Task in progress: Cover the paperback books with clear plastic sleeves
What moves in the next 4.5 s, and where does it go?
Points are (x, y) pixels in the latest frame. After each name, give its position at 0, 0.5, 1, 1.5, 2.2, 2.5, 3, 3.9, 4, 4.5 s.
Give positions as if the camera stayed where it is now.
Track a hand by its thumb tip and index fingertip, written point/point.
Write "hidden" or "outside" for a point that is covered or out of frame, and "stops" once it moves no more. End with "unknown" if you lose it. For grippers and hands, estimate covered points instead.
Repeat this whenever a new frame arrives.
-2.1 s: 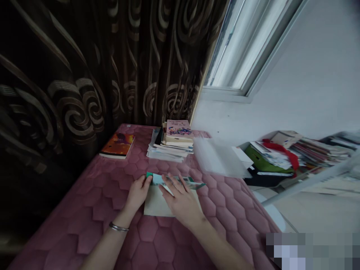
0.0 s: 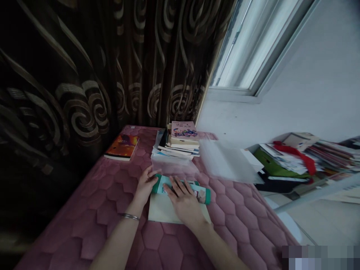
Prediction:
right hand: (170, 196)/(163, 185) (174, 191)/(165, 184) (195, 177)/(198, 172) (194, 177)/(198, 176) (197, 177)/(197, 175) (196, 179)/(198, 177) (197, 177)/(196, 176) (198, 178)/(199, 176) (198, 179)/(199, 179) (196, 177)/(194, 179)

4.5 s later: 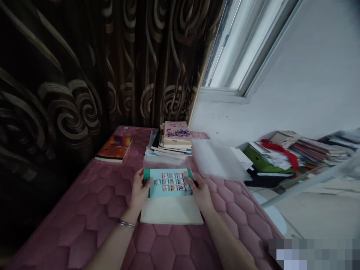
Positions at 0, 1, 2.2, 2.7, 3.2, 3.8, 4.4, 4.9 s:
left hand: (151, 177)/(144, 169) (152, 178)/(148, 171) (151, 180)/(147, 174) stops

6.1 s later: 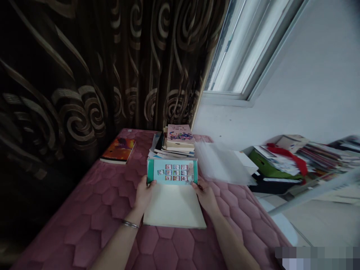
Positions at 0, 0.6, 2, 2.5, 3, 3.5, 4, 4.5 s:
green paperback book: (174, 193) (174, 193) (173, 192) (174, 192) (173, 191) (173, 190) (173, 189) (168, 220)
clear plastic book sleeve: (172, 167) (173, 167) (173, 167) (173, 167) (172, 166) (172, 167) (172, 168) (167, 190)
left hand: (155, 181)/(153, 179) (153, 181)/(153, 178) (156, 181)/(155, 177) (153, 179)/(152, 183) (154, 177)/(153, 178) (182, 224)/(181, 208) (178, 225)/(184, 214) outside/(184, 259)
right hand: (192, 182)/(193, 188) (193, 183)/(191, 185) (192, 182)/(191, 184) (192, 181)/(190, 183) (192, 182)/(190, 183) (192, 180)/(190, 180) (192, 180)/(189, 180) unknown

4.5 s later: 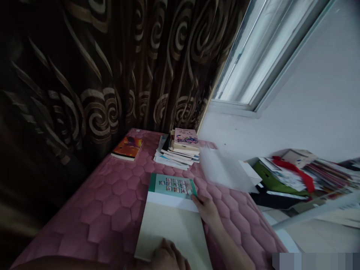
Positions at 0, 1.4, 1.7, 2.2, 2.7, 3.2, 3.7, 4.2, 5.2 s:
left hand: (182, 262)/(185, 250) (177, 193)/(176, 182) (165, 190)/(162, 178) (162, 190)/(162, 179) (164, 189)/(161, 176) (162, 188)/(157, 176) (152, 198)/(153, 192) stops

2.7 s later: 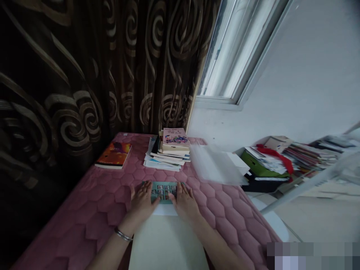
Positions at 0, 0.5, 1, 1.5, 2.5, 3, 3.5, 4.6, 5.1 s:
left hand: (156, 197)/(151, 183) (153, 196)/(148, 183) (143, 210)/(144, 203) (142, 210)/(144, 205) (143, 209)/(144, 203) (165, 215)/(168, 201) (193, 221)/(186, 205) stops
right hand: (170, 194)/(177, 183) (171, 193)/(179, 184) (163, 193)/(173, 182) (140, 181)/(150, 180) (160, 195)/(159, 199) (187, 207)/(181, 210) (185, 197)/(191, 199) (183, 180)/(190, 184) (184, 181)/(188, 183)

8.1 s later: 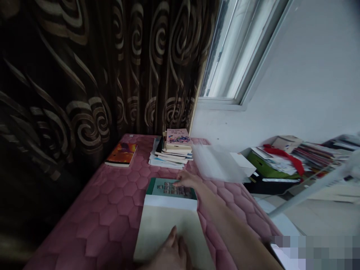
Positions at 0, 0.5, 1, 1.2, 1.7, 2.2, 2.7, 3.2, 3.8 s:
green paperback book: (172, 214) (180, 196) (180, 197) (181, 197) (181, 197) (180, 197) (162, 196) (161, 197) (168, 196)
clear plastic book sleeve: (171, 191) (197, 195) (198, 197) (199, 196) (200, 194) (198, 193) (162, 196) (161, 197) (168, 196)
left hand: (187, 261)/(184, 250) (145, 197)/(154, 197) (149, 187)/(147, 183) (150, 188)/(146, 182) (150, 189)/(144, 183) (151, 189)/(145, 184) (146, 187)/(145, 185) (147, 187)/(145, 184) (152, 187)/(154, 184)
right hand: (175, 185)/(179, 182) (201, 195)/(209, 198) (202, 196)/(204, 197) (202, 194)/(200, 191) (204, 191)/(197, 187) unknown

